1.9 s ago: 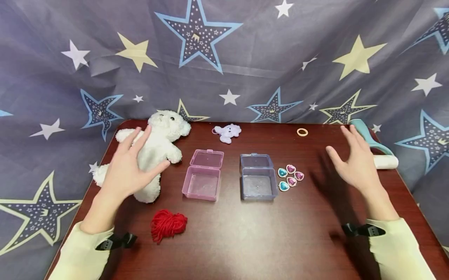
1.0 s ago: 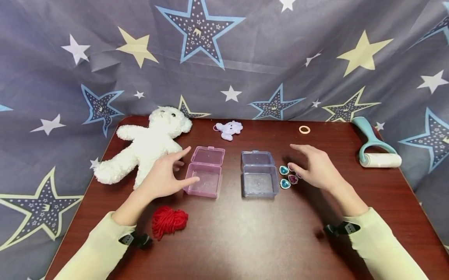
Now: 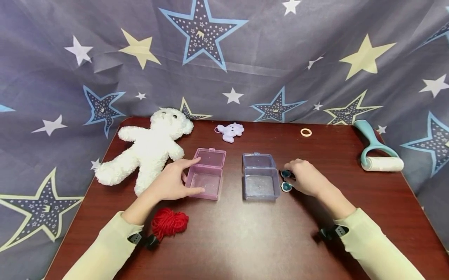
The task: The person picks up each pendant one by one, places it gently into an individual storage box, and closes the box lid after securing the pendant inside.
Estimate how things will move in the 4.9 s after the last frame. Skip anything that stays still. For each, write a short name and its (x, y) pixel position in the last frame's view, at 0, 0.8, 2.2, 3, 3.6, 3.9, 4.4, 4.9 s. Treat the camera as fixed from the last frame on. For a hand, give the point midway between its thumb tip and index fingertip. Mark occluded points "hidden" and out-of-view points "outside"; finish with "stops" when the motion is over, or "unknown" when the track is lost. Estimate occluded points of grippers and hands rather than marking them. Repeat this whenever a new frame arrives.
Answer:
blue heart pendant: (286, 173) (288, 174) (266, 154) (259, 161) (269, 163) (268, 163) (265, 165) (261, 170)
left hand: (197, 174) (196, 180) (195, 180) (195, 179) (195, 180) (198, 173) (230, 165) (249, 178)
right hand: (279, 176) (283, 177) (257, 155) (251, 162) (261, 163) (259, 164) (256, 165) (253, 171)

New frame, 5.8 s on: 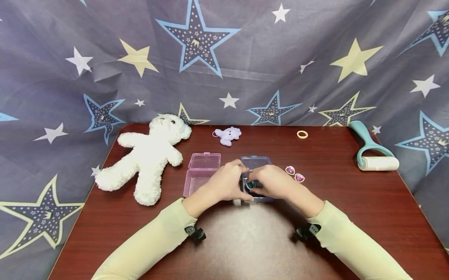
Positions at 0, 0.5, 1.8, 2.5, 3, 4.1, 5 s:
blue heart pendant: (284, 188) (284, 188) (284, 188) (284, 188) (284, 188) (283, 171) (263, 180)
right hand: (246, 186) (246, 190) (265, 170) (277, 182) (277, 189) (275, 172) (256, 182)

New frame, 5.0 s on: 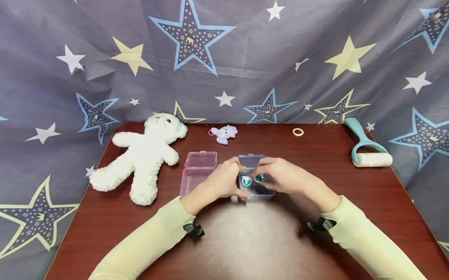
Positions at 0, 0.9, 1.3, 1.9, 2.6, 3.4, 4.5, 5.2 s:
blue heart pendant: (260, 178) (259, 186) stops
right hand: (252, 180) (253, 189) (253, 190) (253, 191) (256, 167) (260, 155) (264, 151) (259, 178)

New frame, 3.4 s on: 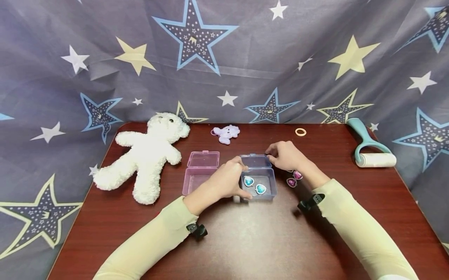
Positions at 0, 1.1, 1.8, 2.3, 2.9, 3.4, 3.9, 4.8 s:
left hand: (245, 182) (243, 175) (245, 181) (248, 180) (248, 183) (247, 183) (247, 183) (234, 168)
right hand: (263, 155) (267, 150) (262, 178) (258, 183) (256, 185) (256, 188) (256, 188) (258, 174)

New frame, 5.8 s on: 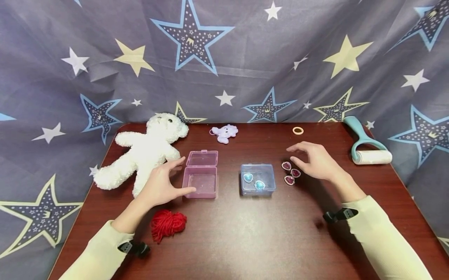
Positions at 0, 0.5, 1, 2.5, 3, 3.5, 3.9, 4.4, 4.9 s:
pink heart pendant: (286, 166) (286, 166) (286, 165) (272, 148) (246, 146) (220, 153) (208, 164) (202, 174) (202, 180)
left hand: (186, 173) (188, 175) (188, 179) (193, 178) stops
right hand: (284, 154) (282, 162) (278, 165) (265, 149) (239, 147) (213, 154) (202, 165) (196, 175) (198, 182)

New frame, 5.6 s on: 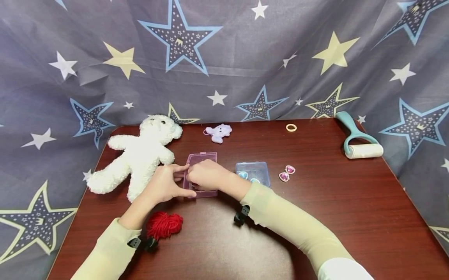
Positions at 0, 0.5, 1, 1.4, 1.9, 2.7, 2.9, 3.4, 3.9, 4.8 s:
pink heart pendant: (290, 170) (290, 170) (290, 170) (290, 170) (290, 170) (290, 170) (290, 170) (290, 170) (290, 168) (283, 155)
right hand: (191, 184) (189, 184) (189, 182) (192, 181) (219, 157) (273, 153) (279, 156) (282, 166) (282, 169) (275, 156)

